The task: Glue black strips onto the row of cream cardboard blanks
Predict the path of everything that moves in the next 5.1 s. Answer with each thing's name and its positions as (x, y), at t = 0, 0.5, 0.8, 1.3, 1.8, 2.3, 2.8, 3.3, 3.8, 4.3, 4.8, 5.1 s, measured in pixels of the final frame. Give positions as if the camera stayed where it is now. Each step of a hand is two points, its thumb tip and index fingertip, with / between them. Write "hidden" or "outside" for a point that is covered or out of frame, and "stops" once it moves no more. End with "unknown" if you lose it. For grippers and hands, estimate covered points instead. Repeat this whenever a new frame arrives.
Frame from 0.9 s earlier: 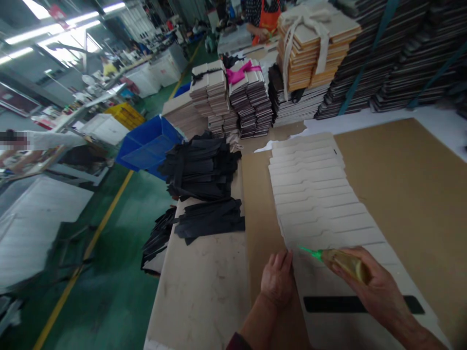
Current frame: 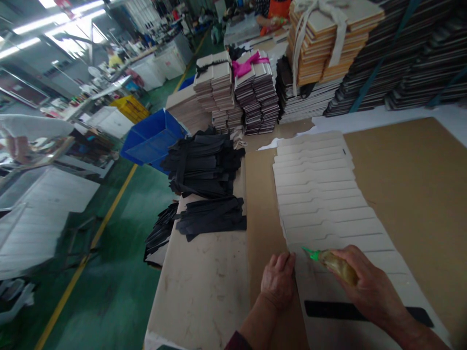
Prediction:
amber glue bottle with green nozzle: (336, 264) (342, 266) (362, 267) (368, 268) (390, 265) (412, 267) (426, 266) (438, 267) (411, 270) (400, 272) (413, 266) (434, 245)
left hand: (289, 275)/(295, 255) (289, 275)/(294, 255) (288, 276)/(294, 256) (285, 276)/(293, 256) (282, 274)/(291, 256) (279, 272)/(289, 257) (277, 271)/(289, 256) (276, 270)/(288, 256) (277, 270)/(289, 255) (279, 272)/(290, 256) stops
right hand: (329, 266)/(325, 256) (341, 266)/(336, 257) (350, 267)/(348, 258) (363, 267)/(359, 258) (381, 264)/(379, 255) (399, 264)/(398, 257) (410, 265)/(415, 258) (428, 267)/(430, 259) (404, 268)/(406, 259) (388, 271)/(390, 260) (400, 261)/(410, 260) (424, 238)/(441, 246)

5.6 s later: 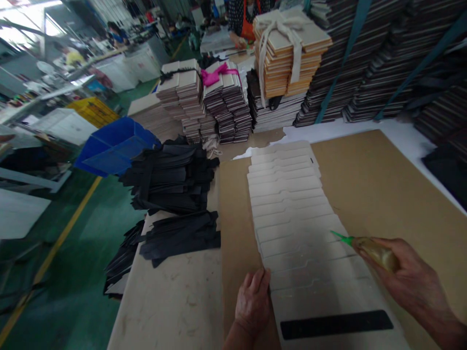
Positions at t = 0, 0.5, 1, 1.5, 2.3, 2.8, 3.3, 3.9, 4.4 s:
amber glue bottle with green nozzle: (372, 252) (361, 256) (363, 254) (351, 258) (319, 261) (300, 262) (306, 262) stops
left hand: (259, 291)/(269, 272) (260, 293)/(269, 272) (262, 293)/(271, 272) (264, 293)/(272, 272) (271, 294)/(275, 271) (275, 295)/(276, 272) (263, 282)/(267, 264) (260, 236)/(257, 224) (261, 236)/(255, 218)
right hand: (364, 251)/(372, 245) (350, 255)/(355, 245) (351, 255)/(357, 246) (338, 261)/(342, 250) (313, 263)/(315, 252) (295, 265)/(296, 252) stops

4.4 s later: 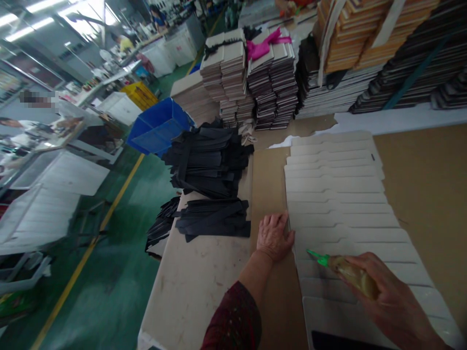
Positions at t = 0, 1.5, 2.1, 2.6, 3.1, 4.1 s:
amber glue bottle with green nozzle: (351, 274) (395, 285) (437, 293) (452, 283) (466, 273) (424, 265)
right hand: (340, 275)/(339, 264) (382, 286)/(385, 272) (420, 293)/(431, 281) unknown

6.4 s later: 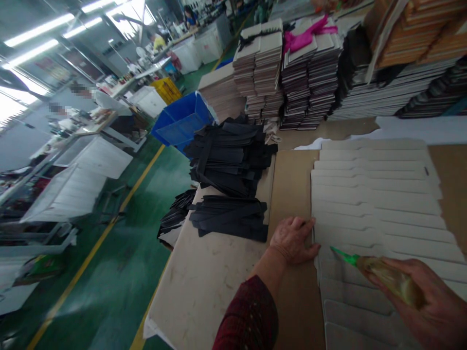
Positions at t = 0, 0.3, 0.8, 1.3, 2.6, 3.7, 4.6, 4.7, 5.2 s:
amber glue bottle with green nozzle: hidden (376, 275) (370, 274) (372, 254) (392, 259) (429, 265) (456, 274) outside outside
left hand: (321, 249)/(314, 221) (317, 247)/(314, 221) (308, 239)/(314, 221) (307, 240)/(313, 221) (312, 241)/(311, 220) (308, 238)/(308, 220) (302, 236)/(307, 219) (301, 235)/(307, 219) (299, 232)/(305, 218)

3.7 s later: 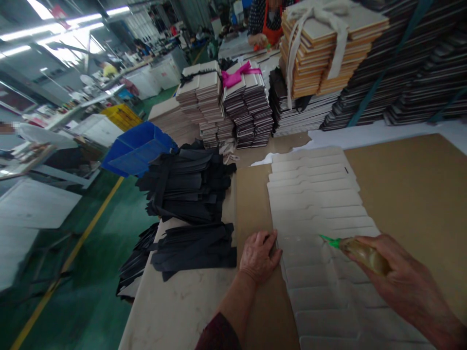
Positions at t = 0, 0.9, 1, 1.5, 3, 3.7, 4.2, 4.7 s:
amber glue bottle with green nozzle: (361, 255) (381, 256) (401, 257) (421, 258) (409, 245) (387, 244) (393, 243) (370, 241)
left hand: (278, 251)/(276, 232) (273, 249)/(274, 232) (272, 249)/(274, 231) (269, 247)/(273, 231) (270, 249)/(273, 232) (273, 249)/(274, 232) (276, 251)/(275, 232) (279, 252)/(277, 232)
right hand: (345, 255)/(345, 244) (373, 255)/(373, 245) (383, 254)/(387, 246) (403, 256)/(409, 249) (396, 242)/(406, 237) (379, 241)/(386, 234) (373, 240)/(382, 235) unknown

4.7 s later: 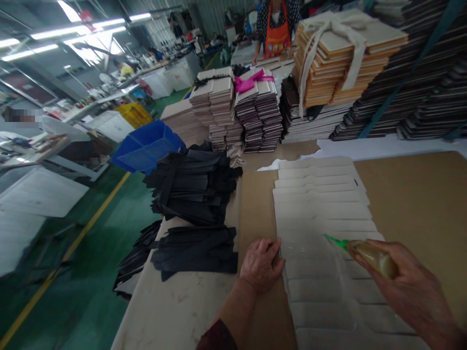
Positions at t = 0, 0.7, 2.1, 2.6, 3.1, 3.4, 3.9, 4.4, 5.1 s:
amber glue bottle with green nozzle: (379, 258) (346, 253) (367, 255) (367, 255) (331, 240) (313, 233) (311, 231) (314, 234) (327, 236)
left hand: (281, 261)/(280, 240) (286, 263)/(282, 241) (284, 262)/(281, 242) (282, 262)/(281, 242) (281, 262)/(280, 242) (283, 263)/(281, 242) (272, 233)/(278, 224) (278, 231)/(275, 226) (277, 230)/(277, 219)

